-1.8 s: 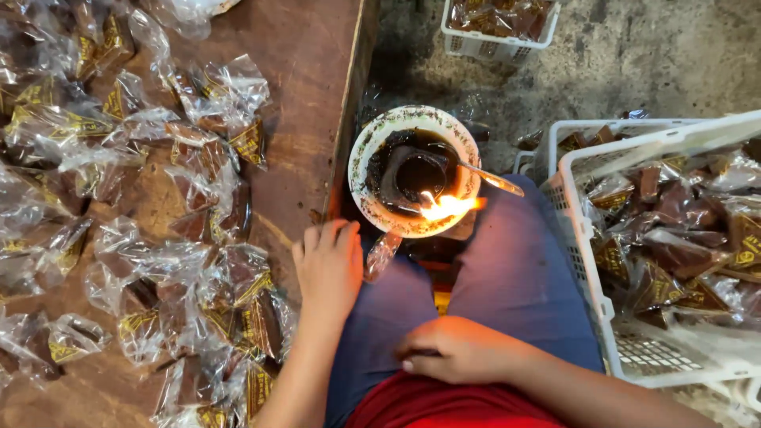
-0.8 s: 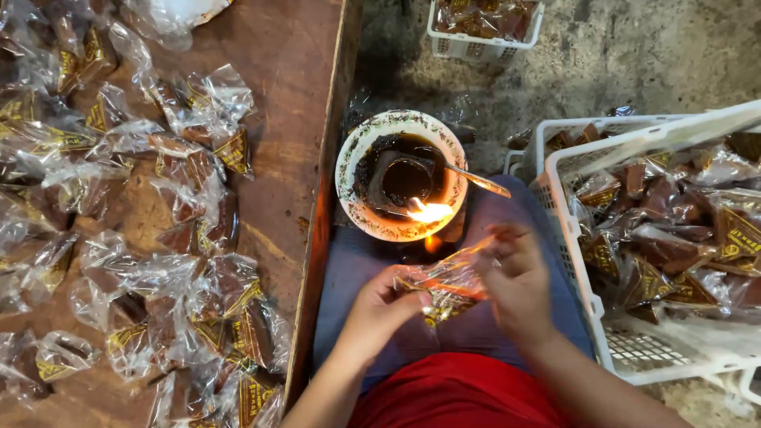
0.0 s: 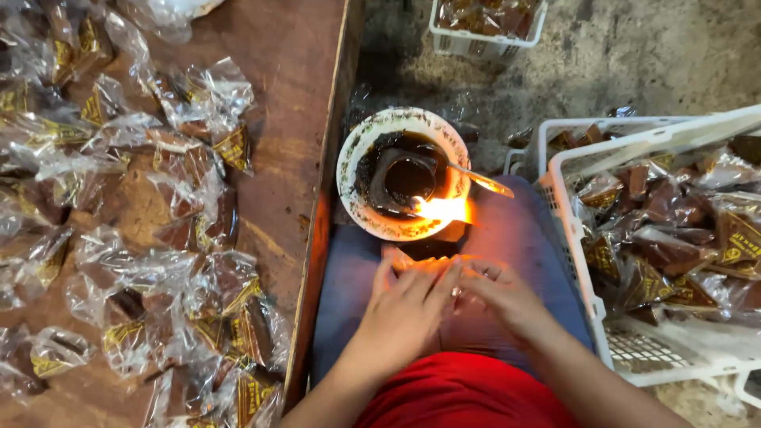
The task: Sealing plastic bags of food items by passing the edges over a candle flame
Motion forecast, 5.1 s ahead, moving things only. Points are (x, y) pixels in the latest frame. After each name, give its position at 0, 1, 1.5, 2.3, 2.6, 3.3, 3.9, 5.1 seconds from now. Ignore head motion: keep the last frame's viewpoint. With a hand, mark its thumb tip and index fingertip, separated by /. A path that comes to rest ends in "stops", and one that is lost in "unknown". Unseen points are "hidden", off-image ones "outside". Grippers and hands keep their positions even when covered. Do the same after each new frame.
triangular brown snack in clear bag: (442, 276) (432, 299) (437, 279) hidden hidden hidden hidden hidden
triangular brown snack in clear bag: (216, 224) (216, 224) (216, 224) (370, 277) (423, 297) (442, 292) (433, 267) (448, 294)
left hand: (443, 316)/(450, 264) (441, 327)/(434, 289) (416, 315)/(417, 259) (335, 270)/(328, 278) (396, 292)/(404, 265) (434, 313)/(430, 280) (353, 247)/(371, 246) (407, 318)/(420, 256)
right hand: (465, 281)/(450, 273) (433, 282)/(434, 282) (459, 297)/(465, 251) (437, 302)/(423, 273) (435, 299)/(406, 285) (467, 267)/(465, 239) (440, 286)/(429, 258) (459, 317)/(442, 272)

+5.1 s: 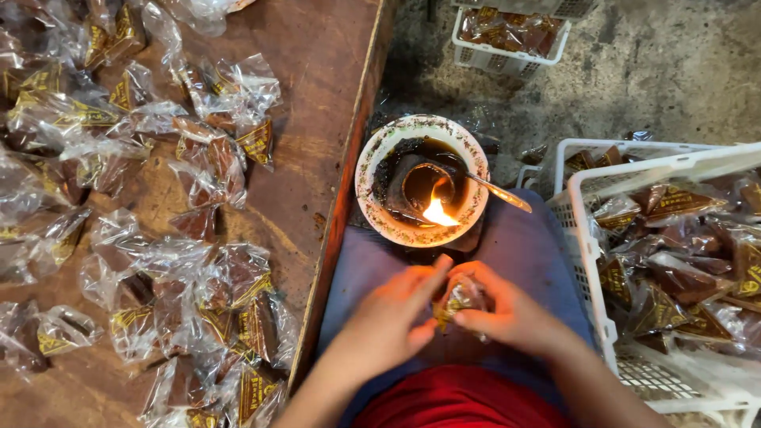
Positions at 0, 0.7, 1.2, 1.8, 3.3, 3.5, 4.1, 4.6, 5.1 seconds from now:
triangular brown snack in clear bag: (247, 277) (267, 252) (423, 295) (427, 300) hidden hidden hidden hidden hidden
triangular brown snack in clear bag: hidden hidden (228, 283) (228, 283) (230, 276) (299, 262) (458, 281) (449, 290) (426, 250)
left hand: (420, 319)/(439, 258) (276, 239)/(279, 234) (446, 320)/(415, 245) (386, 258)/(401, 267) (223, 267)/(215, 269) (291, 261)/(283, 265) (416, 298)/(419, 294) (423, 307)/(422, 304) (435, 264)/(434, 272)
right hand: (470, 323)/(456, 277) (485, 295)/(467, 316) (436, 294)/(426, 289) (441, 310)/(434, 279) (515, 323)/(520, 347) (444, 350)/(452, 303) (509, 278)/(509, 277) (471, 296)/(483, 297) (471, 269)/(464, 250)

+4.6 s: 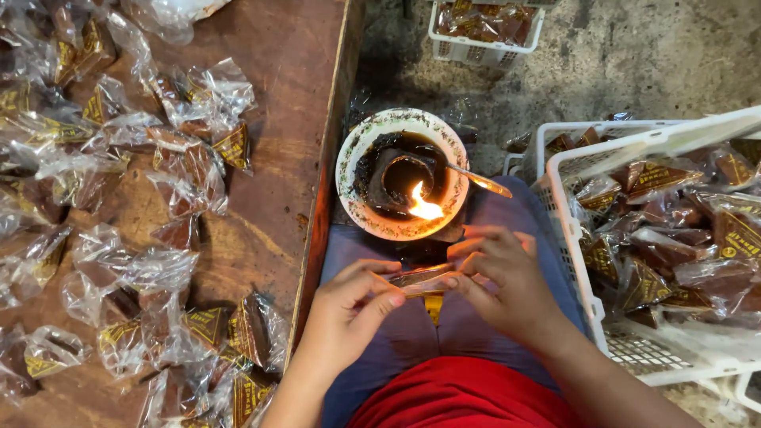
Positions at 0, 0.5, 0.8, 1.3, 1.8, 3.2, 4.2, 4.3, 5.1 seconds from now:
triangular brown snack in clear bag: (422, 281) (404, 244) (418, 253) (418, 285) hidden hidden hidden hidden hidden
triangular brown snack in clear bag: (178, 233) (178, 233) (178, 233) (178, 233) (178, 233) (438, 318) (423, 285) (420, 280) (419, 279)
left hand: (399, 300)/(398, 297) (416, 257)/(416, 265) (425, 260)/(428, 270) (401, 295)/(422, 247) (177, 264)/(165, 254) (418, 321)/(402, 326) (435, 297)/(433, 276) (436, 297)/(435, 264) (412, 276)/(403, 257)
right hand: (448, 286)/(460, 285) (448, 259)/(442, 241) (434, 248)/(432, 243) (423, 277)/(421, 254) (605, 193)/(552, 241) (539, 234)/(554, 224) (433, 291)/(433, 274) (430, 273)/(422, 273) (409, 279)/(417, 255)

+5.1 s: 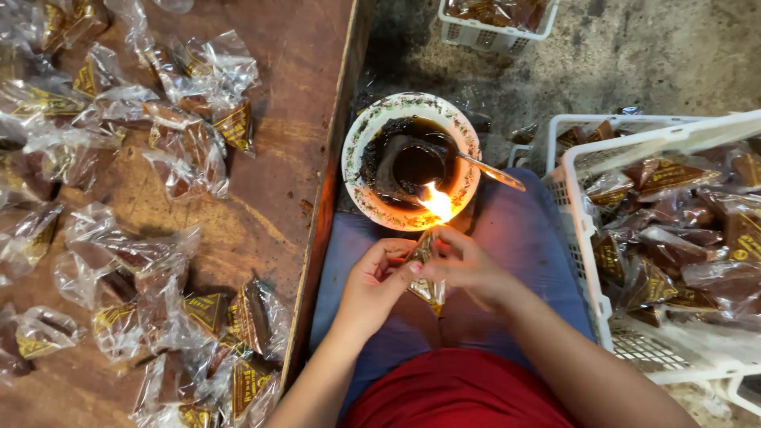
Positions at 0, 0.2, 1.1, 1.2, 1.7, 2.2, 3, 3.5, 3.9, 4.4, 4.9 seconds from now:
triangular brown snack in clear bag: (428, 271) (636, 287) hidden hidden hidden hidden hidden hidden hidden hidden hidden
triangular brown snack in clear bag: (164, 253) (164, 253) (388, 290) (392, 321) (420, 270) (414, 234) hidden hidden hidden hidden hidden
triangular brown snack in clear bag: (190, 138) (190, 138) (190, 138) (190, 138) (190, 138) (190, 138) (184, 135) (421, 274) (448, 291) (428, 268) (435, 254)
left hand: (422, 269)/(413, 248) (284, 240)/(263, 214) (356, 249)/(349, 232) (366, 244)/(363, 225) (432, 291)/(427, 272) (398, 257)/(396, 244) (219, 168)/(184, 159) (393, 281)/(366, 229) (419, 300)/(418, 281) (411, 304)/(388, 305) (427, 286)/(419, 248)
right hand: (420, 272)/(427, 246) (596, 223)/(552, 242) (388, 343)/(382, 309) (384, 345)/(380, 330) (456, 243)/(454, 229) (418, 222)/(434, 240) (635, 201)/(551, 227) (407, 301)/(409, 251) (461, 256)/(487, 201) (433, 286)/(435, 270) (473, 237)/(474, 220)

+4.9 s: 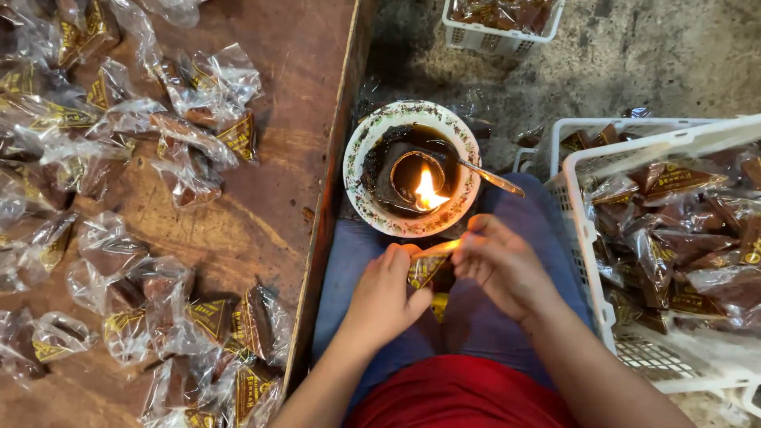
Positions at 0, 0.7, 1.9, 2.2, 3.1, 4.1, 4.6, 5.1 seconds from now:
triangular brown snack in clear bag: (428, 262) (413, 264) hidden hidden hidden hidden hidden hidden
triangular brown snack in clear bag: (194, 139) (194, 139) (255, 211) (406, 304) (417, 278) (417, 289) (438, 247) (436, 281)
left hand: (425, 292)/(417, 254) (398, 289)/(414, 245) (236, 205)/(245, 214) (397, 274)/(396, 282) (384, 279)/(384, 285) (417, 239)/(412, 242) (427, 262)/(424, 252) (434, 301)/(428, 248)
right hand: (470, 242)/(471, 225) (423, 264)/(437, 278) (436, 287)/(435, 272) (391, 330)/(389, 324) (445, 278)/(456, 286) (413, 306)/(407, 272) (443, 239)/(437, 239) (451, 283)/(461, 282)

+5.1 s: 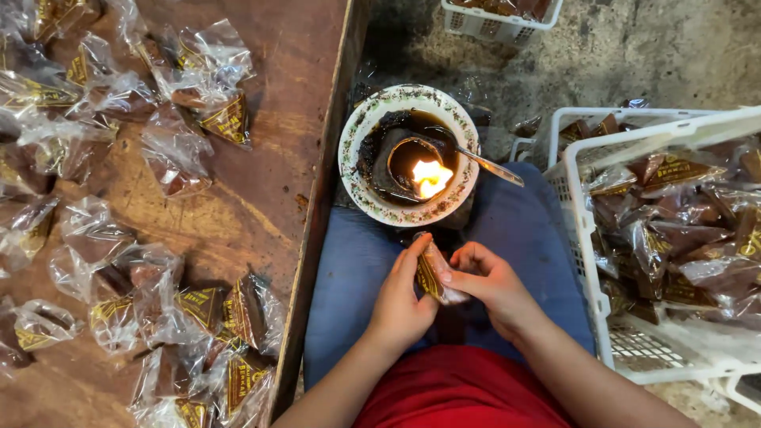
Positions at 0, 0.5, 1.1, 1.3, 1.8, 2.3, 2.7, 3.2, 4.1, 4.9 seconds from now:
triangular brown snack in clear bag: (435, 273) (655, 330) hidden hidden hidden hidden hidden hidden hidden hidden
triangular brown snack in clear bag: (226, 119) (226, 119) (433, 266) (448, 288) (426, 309) (434, 284) (429, 273) (417, 256) (436, 266) hidden
triangular brown snack in clear bag: (176, 152) (176, 152) (176, 152) (176, 152) (176, 152) (176, 152) (176, 152) (176, 152) (176, 152) (295, 226)
left hand: (433, 294)/(429, 241) (340, 190)/(323, 154) (414, 292)/(395, 237) (424, 307)/(414, 253) (389, 272)/(397, 282) (443, 313)/(435, 250) (444, 299)/(460, 269) (427, 277)/(410, 236) (412, 283)/(420, 227) (246, 245)/(276, 205)
right hand: (451, 276)/(461, 276) (680, 239)/(566, 244) (437, 311)/(457, 219) (464, 289)/(475, 253) (464, 307)/(459, 261) (462, 286)/(454, 284) (433, 273)/(428, 272) (434, 235)/(430, 244) (453, 287)/(443, 243) (497, 261)/(459, 245)

